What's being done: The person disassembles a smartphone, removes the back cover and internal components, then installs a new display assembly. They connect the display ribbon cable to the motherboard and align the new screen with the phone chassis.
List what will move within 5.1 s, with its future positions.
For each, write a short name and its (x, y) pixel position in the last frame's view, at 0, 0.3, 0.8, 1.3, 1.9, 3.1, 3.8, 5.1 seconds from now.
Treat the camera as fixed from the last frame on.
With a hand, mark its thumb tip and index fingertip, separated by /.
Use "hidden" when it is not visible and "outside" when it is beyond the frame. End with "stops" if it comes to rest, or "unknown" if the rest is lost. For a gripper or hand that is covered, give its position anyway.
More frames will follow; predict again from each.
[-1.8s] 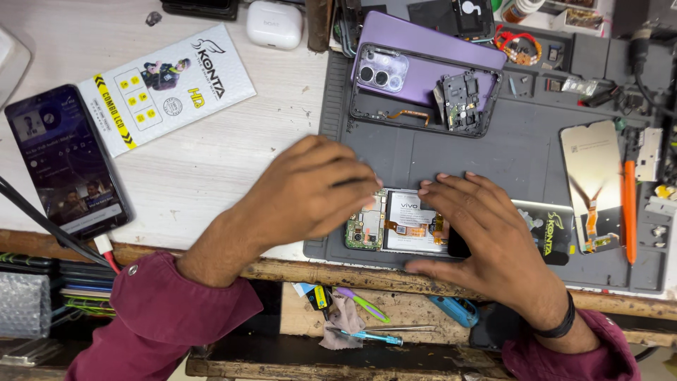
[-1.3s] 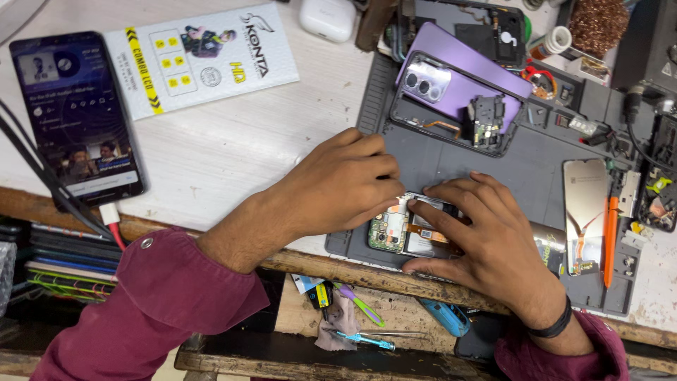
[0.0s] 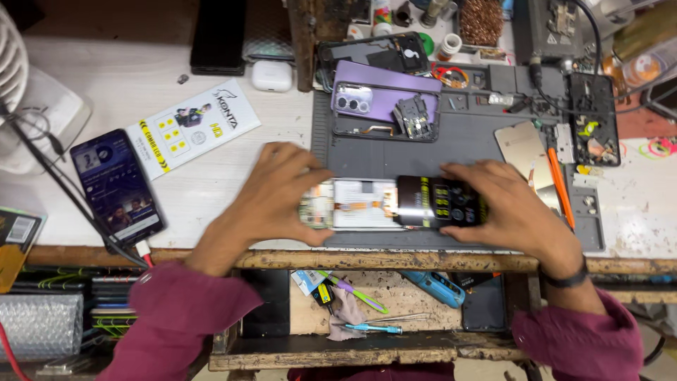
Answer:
open phone chassis with battery: (349, 204) (333, 207) (328, 204) (326, 203) (327, 201) (332, 198) (319, 211) (311, 220)
left hand: (326, 235)/(328, 176) (304, 241)/(305, 182) (294, 235)/(297, 175) (295, 236)/(298, 165) (297, 235)/(298, 165) (300, 230)/(300, 163) (289, 236)/(285, 175) (283, 240)/(276, 181)
right hand: (449, 233)/(448, 166) (437, 231)/(432, 163) (434, 228)/(434, 164) (317, 294)/(324, 241) (317, 288)/(325, 237) (315, 281)/(328, 233) (316, 270)/(317, 242) (320, 260)/(319, 239)

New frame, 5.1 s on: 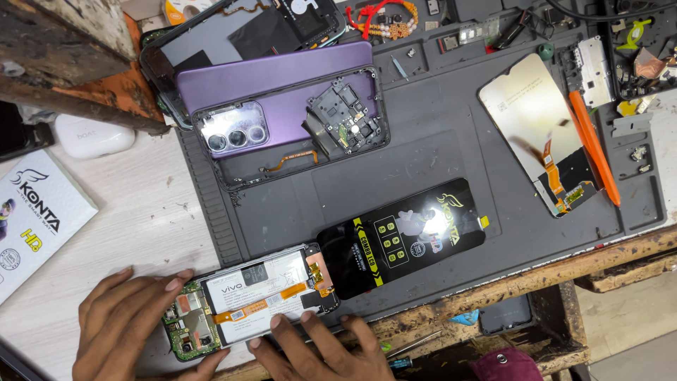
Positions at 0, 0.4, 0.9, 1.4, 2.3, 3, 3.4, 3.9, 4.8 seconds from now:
open phone chassis with battery: (250, 302) (251, 300) (248, 303) (242, 307) (244, 307) (238, 335) (240, 324) (230, 327) (211, 347)
black replacement display with Konta film: (402, 238) (402, 238) (402, 238) (402, 238) (394, 241) (388, 244) (391, 246) (389, 243) (394, 239)
white Konta LCD box: (30, 220) (30, 220) (30, 220) (30, 220) (30, 220) (30, 220) (30, 220) (30, 220) (38, 236)
left hand: (220, 342)/(176, 282) (219, 343)/(173, 281) (221, 342)/(171, 280) (214, 343)/(163, 273) (216, 341)/(164, 268) (213, 345)/(169, 276) (209, 335)/(165, 271) (219, 356)/(168, 287) (91, 330)/(47, 306)
right hand: (271, 362)/(260, 339) (273, 364)/(258, 339) (273, 379)/(259, 363) (403, 311)/(397, 246) (437, 270)/(439, 186) (446, 247)/(452, 209) (438, 279)/(443, 212) (432, 278)/(432, 196) (452, 259)/(470, 196)

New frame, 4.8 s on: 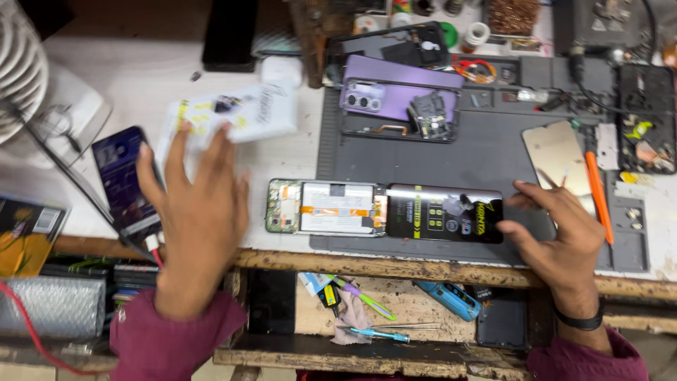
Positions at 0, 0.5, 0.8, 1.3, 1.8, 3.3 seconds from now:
open phone chassis with battery: (326, 208) (326, 208) (326, 208) (326, 208) (326, 208) (340, 202)
black replacement display with Konta film: (445, 214) (445, 214) (443, 210) (453, 188) (447, 207) (433, 211)
white Konta LCD box: (233, 116) (570, 171) (616, 194) (462, 235) (446, 239) (446, 239)
left hand: (242, 178)/(229, 151) (422, 256)/(433, 194) (425, 238)/(432, 163) (430, 228)/(414, 149) (431, 242)/(443, 161) (358, 238)/(369, 163)
right hand: (497, 221)/(520, 176) (628, 215)/(664, 179) outside (518, 216)/(513, 169) (497, 226)/(523, 164) (465, 245)/(466, 175)

